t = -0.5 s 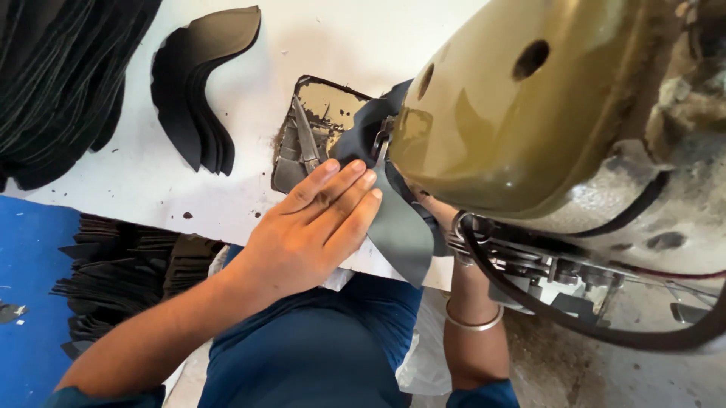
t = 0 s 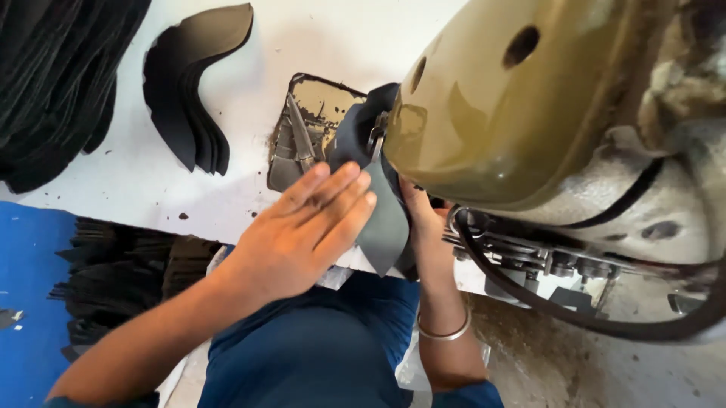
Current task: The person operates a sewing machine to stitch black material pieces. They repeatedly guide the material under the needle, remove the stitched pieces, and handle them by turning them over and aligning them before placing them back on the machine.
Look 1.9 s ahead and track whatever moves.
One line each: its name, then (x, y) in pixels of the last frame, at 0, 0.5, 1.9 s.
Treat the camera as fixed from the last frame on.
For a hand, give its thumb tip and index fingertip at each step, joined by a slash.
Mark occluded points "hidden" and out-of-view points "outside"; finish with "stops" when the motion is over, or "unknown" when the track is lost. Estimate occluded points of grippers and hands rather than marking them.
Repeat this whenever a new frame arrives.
black and gray shoe upper material: (382, 195) (380, 199) (363, 203)
left hand: (344, 222)/(362, 195) (337, 229)/(355, 199) (326, 201)/(349, 191)
right hand: (401, 174)/(410, 153) (412, 194)/(417, 195) (392, 233)/(418, 206)

